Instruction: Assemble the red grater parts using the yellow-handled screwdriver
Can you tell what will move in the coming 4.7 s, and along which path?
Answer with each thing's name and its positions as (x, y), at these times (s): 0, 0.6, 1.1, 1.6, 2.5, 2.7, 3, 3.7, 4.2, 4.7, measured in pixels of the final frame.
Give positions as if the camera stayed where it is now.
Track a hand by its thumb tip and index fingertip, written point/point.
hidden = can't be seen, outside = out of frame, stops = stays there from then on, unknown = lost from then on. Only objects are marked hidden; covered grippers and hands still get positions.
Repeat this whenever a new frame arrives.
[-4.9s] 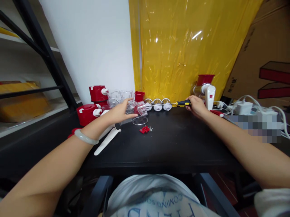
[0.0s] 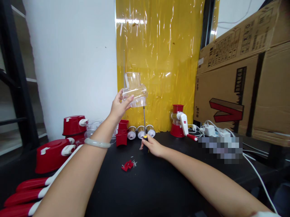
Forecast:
left hand: (133, 96)/(128, 90) (134, 98)/(128, 92) (135, 100)/(127, 93) stops
right hand: (140, 139)/(142, 143) (140, 139)/(143, 144) (141, 139)/(143, 144) (141, 139)/(143, 144) (140, 139)/(143, 144) (141, 139)/(144, 144) (141, 140)/(143, 140) (144, 142)/(145, 130) stops

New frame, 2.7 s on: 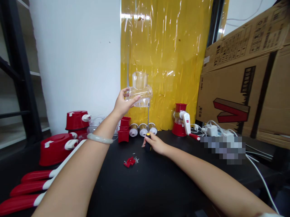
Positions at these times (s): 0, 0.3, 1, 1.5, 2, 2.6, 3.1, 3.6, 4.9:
right hand: (143, 136)/(145, 141) (143, 137)/(145, 137) (146, 140)/(148, 128) (146, 140)/(149, 126) (145, 141)/(148, 128) (147, 143)/(146, 128) (146, 142)/(146, 128) (147, 143)/(146, 128) (145, 143)/(146, 139)

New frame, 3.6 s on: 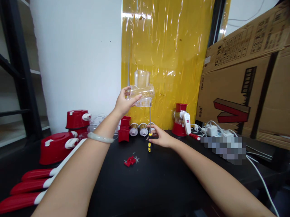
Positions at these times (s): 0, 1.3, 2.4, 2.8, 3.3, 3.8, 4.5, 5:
clear plastic grater housing: (142, 90) (142, 90) (142, 90) (142, 90) (142, 90) (141, 88) (137, 86) (134, 95)
left hand: (141, 96)/(132, 88) (141, 95)/(132, 88) (142, 95)/(133, 88) (142, 95)/(133, 88) (141, 95)/(133, 88) (140, 93)/(132, 88) (135, 89)/(128, 88) (135, 96)/(124, 94)
right hand: (147, 142)/(146, 128) (145, 143)/(146, 138) (146, 141)/(146, 135) (145, 142)/(147, 131) (146, 138)/(148, 127) (145, 141)/(144, 137) (145, 140)/(146, 138) (146, 140)/(147, 138)

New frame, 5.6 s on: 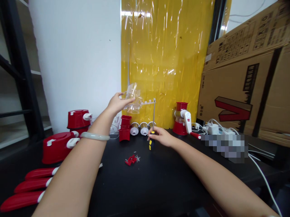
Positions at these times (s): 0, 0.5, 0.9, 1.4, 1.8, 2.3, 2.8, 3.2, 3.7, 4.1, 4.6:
yellow and black screwdriver: (153, 126) (154, 125) (154, 126) (154, 126) (154, 127) (152, 129) (151, 129) (151, 129) (151, 130) (151, 131) (162, 145)
clear plastic grater housing: (133, 99) (130, 125) (137, 134) (141, 137) (142, 138) (145, 141) stops
small clear plastic bracket: (148, 102) (150, 101) (149, 103) (153, 104) (151, 105) (147, 106) (146, 105) (145, 106) (143, 105) (138, 101) (139, 133)
left hand: (136, 100)/(124, 93) (135, 125)/(133, 107) (138, 133)/(140, 119) (143, 138)/(142, 127) (144, 136)/(144, 122) (150, 112)/(152, 100) (149, 108)/(150, 102) (149, 108)/(150, 102) (146, 108)/(147, 102) (140, 101)/(140, 97) (140, 131)/(142, 129)
right hand: (148, 137)/(149, 135) (149, 135)/(150, 134) (149, 135)/(150, 134) (149, 136)/(150, 135) (149, 137)/(150, 136) (148, 139)/(149, 138) (147, 140)/(149, 139) (147, 140)/(149, 140) (148, 141)/(149, 140) (151, 142)/(151, 141) (173, 150)/(169, 151)

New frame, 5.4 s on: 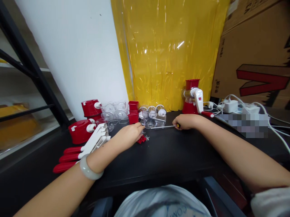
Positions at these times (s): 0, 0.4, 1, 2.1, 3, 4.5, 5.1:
clear plastic grater housing: (153, 122) (153, 122) (153, 122) (153, 122) (153, 122) (153, 119) (144, 111)
small clear plastic bracket: (143, 128) (142, 130) (135, 125) (109, 123) hidden hidden hidden
left hand: (141, 133)/(144, 129) (141, 134)/(143, 130) (133, 127)/(133, 125) (110, 127)/(111, 123) (125, 135)/(123, 125) (135, 129)/(135, 117) (139, 117)/(136, 122)
right hand: (183, 128)/(179, 131) (182, 128)/(179, 131) (183, 128)/(178, 130) (183, 130)/(179, 130) (183, 131)/(179, 130) (161, 123)/(160, 111) (157, 122)/(157, 108)

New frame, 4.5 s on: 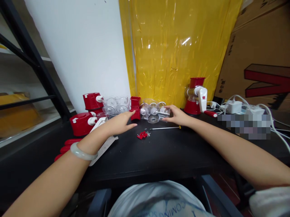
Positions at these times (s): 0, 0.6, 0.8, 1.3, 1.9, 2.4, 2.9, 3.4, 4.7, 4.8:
clear plastic grater housing: (157, 115) (150, 105) (153, 106) (177, 99) (174, 101) (173, 100) stops
assembled red rotary grater: (196, 96) (196, 96) (196, 96) (196, 96) (196, 96) (196, 96) (196, 96) (196, 96) (196, 77) (186, 78)
left hand: (137, 124)/(136, 113) (142, 112)/(138, 117) (145, 115)/(143, 115) (142, 116)/(142, 110) (142, 117)/(143, 111) (142, 117)/(143, 110) (142, 117)/(143, 111) (142, 117)/(143, 111) (135, 109)/(134, 103) (134, 108)/(133, 103)
right hand: (162, 120)/(163, 108) (159, 119)/(160, 105) (159, 117)/(159, 104) (172, 107)/(172, 102) (174, 112)/(174, 107) (171, 103)/(176, 89) (169, 99)/(176, 96) (167, 96)/(177, 93) (197, 72)/(204, 70) (189, 74)/(192, 70)

